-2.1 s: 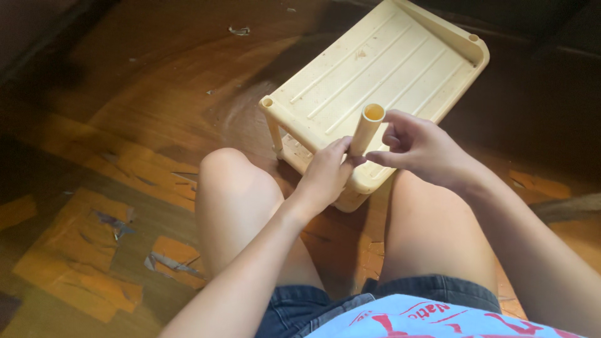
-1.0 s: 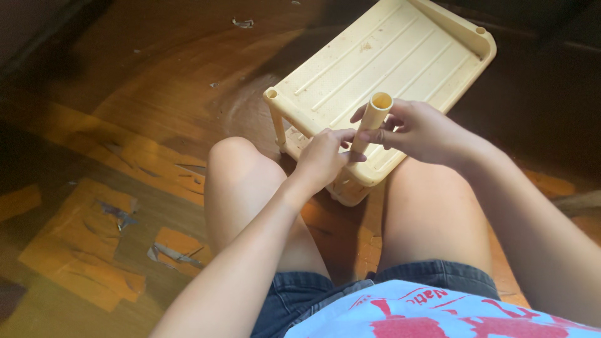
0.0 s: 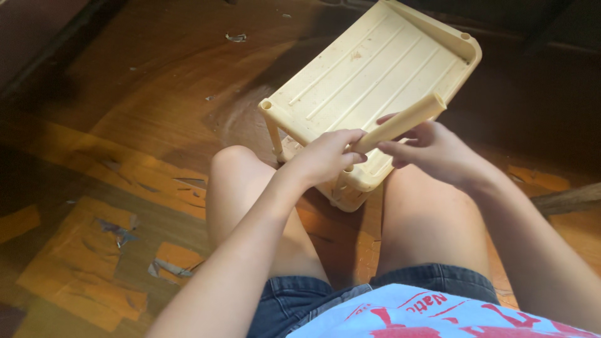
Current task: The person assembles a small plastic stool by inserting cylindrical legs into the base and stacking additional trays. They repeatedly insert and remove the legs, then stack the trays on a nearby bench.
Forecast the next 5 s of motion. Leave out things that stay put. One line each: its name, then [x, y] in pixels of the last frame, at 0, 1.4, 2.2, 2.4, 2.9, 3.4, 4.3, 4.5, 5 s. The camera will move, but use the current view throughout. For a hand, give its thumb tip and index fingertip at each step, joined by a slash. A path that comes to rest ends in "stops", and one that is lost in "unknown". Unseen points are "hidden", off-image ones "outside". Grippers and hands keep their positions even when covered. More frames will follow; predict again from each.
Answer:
cream plastic cylindrical leg: [396, 126] [378, 78] hidden hidden hidden hidden hidden hidden hidden
left hand: [364, 161]/[368, 144] [304, 61]/[308, 83] unknown
right hand: [386, 145]/[383, 126] [453, 54]/[432, 85] unknown

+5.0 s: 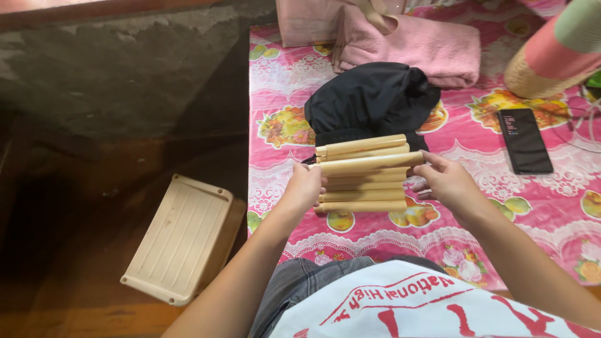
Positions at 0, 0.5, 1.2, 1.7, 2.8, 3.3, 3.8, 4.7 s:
cream plastic cylindrical leg: [367, 163] [369, 162] [366, 165] [358, 172] [358, 172] [358, 172] [358, 172] hidden
left hand: [317, 168]/[314, 171] [330, 168]/[325, 165] [330, 172]/[326, 171] [332, 172]/[336, 167] [262, 320]/[281, 299] outside outside outside
right hand: [420, 168]/[410, 160] [410, 167]/[403, 166] [408, 171]/[403, 169] [427, 167]/[417, 162] [371, 306]/[346, 288] outside outside outside

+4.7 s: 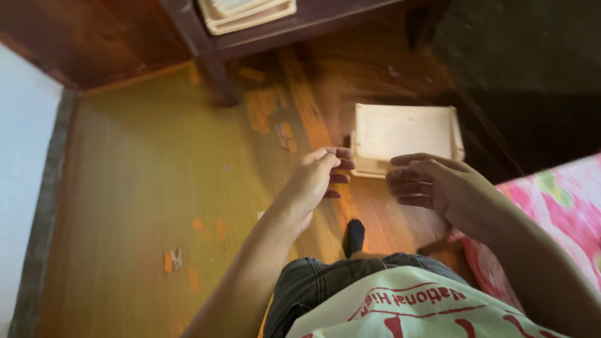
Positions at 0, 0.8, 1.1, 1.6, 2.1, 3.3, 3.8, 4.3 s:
left hand: [334, 161]/[349, 158] [312, 42]/[325, 44] [292, 7]/[304, 12] outside/[331, 2] [341, 3]/[351, 12] [356, 108]/[358, 113] [346, 123]/[342, 120] [342, 131]/[343, 133]
right hand: [417, 163]/[395, 165] [382, 29]/[367, 41] [369, 14]/[358, 21] [389, 30]/[384, 34] [412, 44]/[403, 48] [363, 129]/[358, 130] [357, 140]/[369, 144] [341, 150]/[343, 146]

